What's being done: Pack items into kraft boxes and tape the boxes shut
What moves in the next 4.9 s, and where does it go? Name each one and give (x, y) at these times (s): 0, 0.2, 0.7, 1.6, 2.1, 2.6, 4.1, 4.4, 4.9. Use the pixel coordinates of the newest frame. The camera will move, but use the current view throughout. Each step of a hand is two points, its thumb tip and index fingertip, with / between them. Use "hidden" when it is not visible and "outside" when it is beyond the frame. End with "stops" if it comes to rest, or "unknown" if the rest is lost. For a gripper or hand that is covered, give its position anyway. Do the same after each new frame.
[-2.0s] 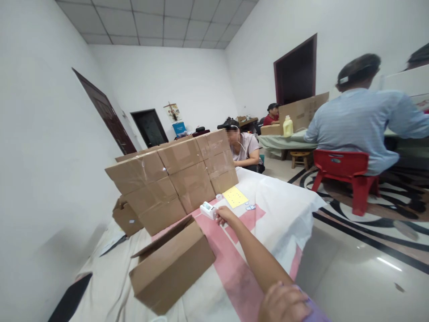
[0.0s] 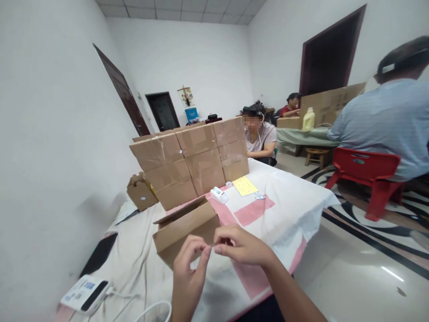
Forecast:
kraft box: (184, 227) (184, 227) (192, 233) (191, 232) (192, 231) (193, 232) (193, 229) stops
left hand: (207, 248)/(206, 256) (179, 238)/(179, 246) (186, 209)/(185, 217) (199, 213)/(192, 213) (198, 210)/(195, 212) (198, 210)/(195, 208) (196, 205)/(196, 207) stops
right hand: (214, 249)/(220, 250) (215, 215)/(211, 211) (205, 209)/(197, 207) (206, 208)/(197, 207) (206, 209)/(197, 208) (206, 209)/(198, 208) (261, 198)/(259, 198) stops

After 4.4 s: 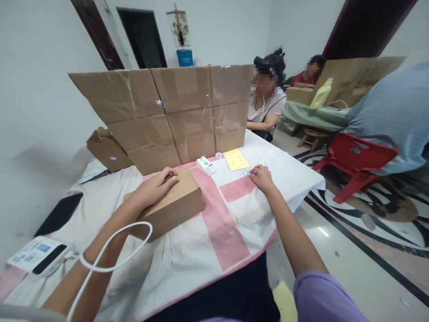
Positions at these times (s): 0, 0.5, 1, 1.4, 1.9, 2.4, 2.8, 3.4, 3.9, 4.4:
kraft box: (169, 204) (169, 203) (156, 216) (156, 216) (156, 216) (173, 206) (168, 210) (169, 209) (170, 210) (167, 213)
small blue-and-white sticker: hidden hidden (245, 209) (204, 205) (195, 207) (209, 212) (204, 217) (195, 208) stops
bunch of blue-and-white stickers: (247, 172) (251, 169) (256, 208) (261, 188) (251, 186) stops
left hand: (177, 177)/(175, 178) (176, 177)/(175, 175) (247, 210)/(238, 215) (200, 208)/(191, 221) (194, 210)/(189, 221) (182, 210)/(175, 194) (157, 224)/(161, 198) stops
right hand: (250, 175)/(250, 174) (253, 172)/(253, 173) (252, 208)/(252, 209) (263, 185)/(262, 187) (241, 179)/(244, 176) (213, 213)/(213, 216) (204, 218)/(208, 220) (194, 211)/(197, 209) (192, 211)/(194, 191) (190, 226)/(196, 197)

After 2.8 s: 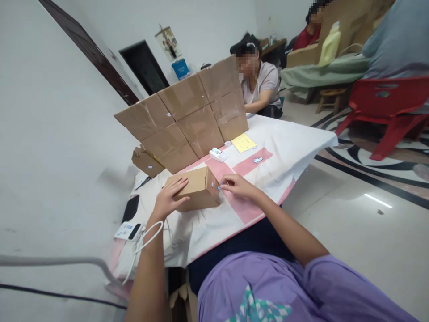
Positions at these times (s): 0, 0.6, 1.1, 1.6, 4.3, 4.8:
right hand: (220, 187)/(223, 189) (213, 186)/(215, 185) (212, 187)/(211, 173) (212, 196)/(212, 176) (212, 172)/(211, 178) (210, 172)/(211, 178)

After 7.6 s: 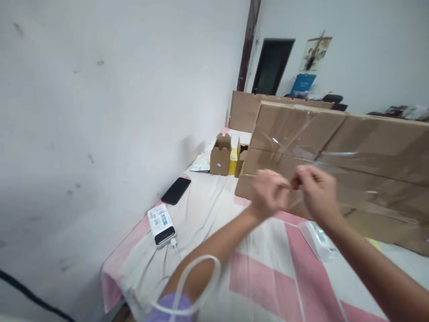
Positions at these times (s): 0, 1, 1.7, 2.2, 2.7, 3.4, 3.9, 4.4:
kraft box: (221, 156) (216, 154) (207, 152) (327, 239) (329, 308) outside outside outside
white snack pouch with chocolate pictures: (202, 163) (199, 154) (155, 145) (202, 185) (283, 254) hidden hidden hidden
left hand: (286, 182)/(283, 185) (198, 158)/(195, 157) (166, 145)/(166, 147) unknown
right hand: (301, 168)/(300, 186) (215, 169)/(223, 159) (197, 197)/(188, 167) (282, 284)/(276, 254) outside/(259, 303) outside (385, 316)/(395, 314) outside

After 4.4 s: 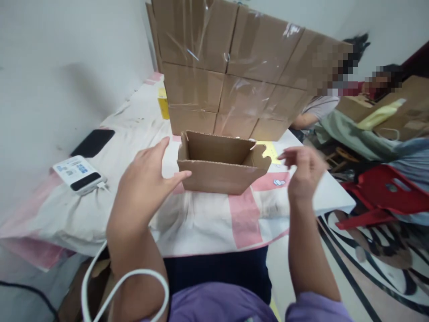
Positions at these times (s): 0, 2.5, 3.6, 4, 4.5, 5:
kraft box: (221, 166) (208, 164) (209, 164) (210, 166) (211, 164) (210, 162)
left hand: (191, 170)/(178, 137) (204, 173)/(199, 153) (202, 173)/(198, 152) (203, 173)/(198, 152) (204, 172)/(198, 152) (205, 170)/(197, 152)
right hand: (296, 149)/(272, 149) (244, 143)/(244, 143) (250, 147)/(253, 153) (249, 151)/(251, 153) (247, 151)/(248, 155) (245, 157)/(249, 160)

